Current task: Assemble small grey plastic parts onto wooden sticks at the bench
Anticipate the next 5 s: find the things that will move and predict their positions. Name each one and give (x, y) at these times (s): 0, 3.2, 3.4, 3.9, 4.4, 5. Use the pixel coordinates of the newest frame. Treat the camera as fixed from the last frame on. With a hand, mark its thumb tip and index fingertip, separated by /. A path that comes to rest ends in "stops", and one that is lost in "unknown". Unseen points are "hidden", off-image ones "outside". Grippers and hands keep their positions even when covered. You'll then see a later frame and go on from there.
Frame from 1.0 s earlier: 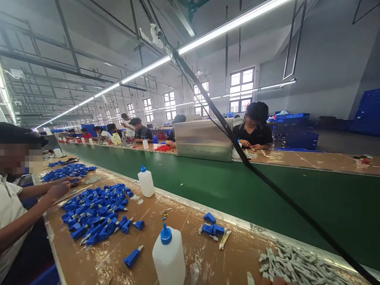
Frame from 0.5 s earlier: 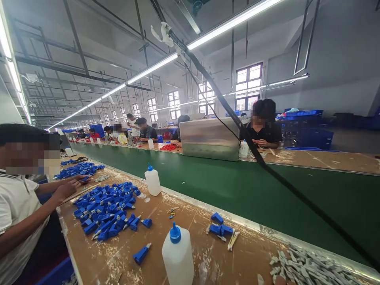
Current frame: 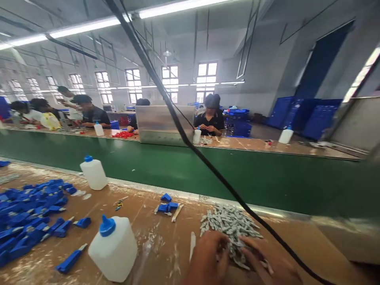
left hand: (223, 249)/(229, 241) (232, 245)/(230, 257) (220, 240)/(221, 238) (217, 234)/(219, 233) (197, 233)/(205, 231) (242, 277)/(243, 271)

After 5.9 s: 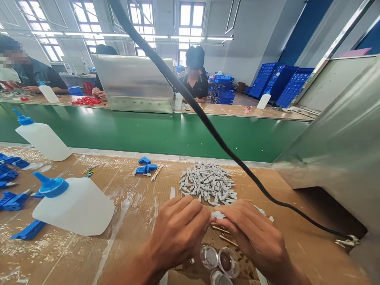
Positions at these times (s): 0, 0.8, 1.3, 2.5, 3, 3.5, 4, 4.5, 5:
small grey plastic part: (218, 215) (219, 217) (214, 220) (212, 221) (213, 222) (214, 218) (216, 218) (212, 219) (210, 217)
left hand: (211, 214)/(206, 225) (214, 220)/(216, 224) (211, 215)/(205, 232) (208, 215)/(198, 237) (209, 215)/(200, 238) (210, 217)/(205, 243) (210, 215)/(205, 245) (206, 210)/(203, 241) (207, 213)/(205, 237)
right hand: (223, 218)/(217, 216) (227, 220)/(220, 213) (219, 223)/(214, 219) (223, 223)/(215, 225) (222, 224)/(213, 221) (220, 223)/(214, 213) (220, 222)/(216, 215) (221, 220)/(212, 215) (221, 221)/(215, 218)

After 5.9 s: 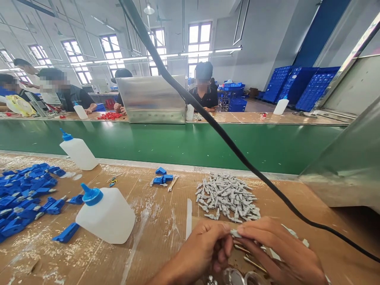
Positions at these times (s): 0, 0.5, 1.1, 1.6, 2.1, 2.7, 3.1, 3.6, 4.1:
left hand: (228, 223)/(229, 254) (231, 227)/(229, 252) (234, 232)/(227, 248) (233, 235)/(232, 238) (233, 235)/(233, 242) (230, 234)/(228, 249) (232, 233)/(231, 245) (232, 230)/(228, 243) (227, 229)/(229, 238)
right hand: (248, 238)/(240, 235) (248, 238)/(238, 235) (245, 237)/(237, 229) (249, 240)/(239, 235) (247, 239)/(239, 232) (249, 242)/(239, 235) (252, 240)/(240, 231) (245, 235)/(237, 229) (249, 233)/(237, 224)

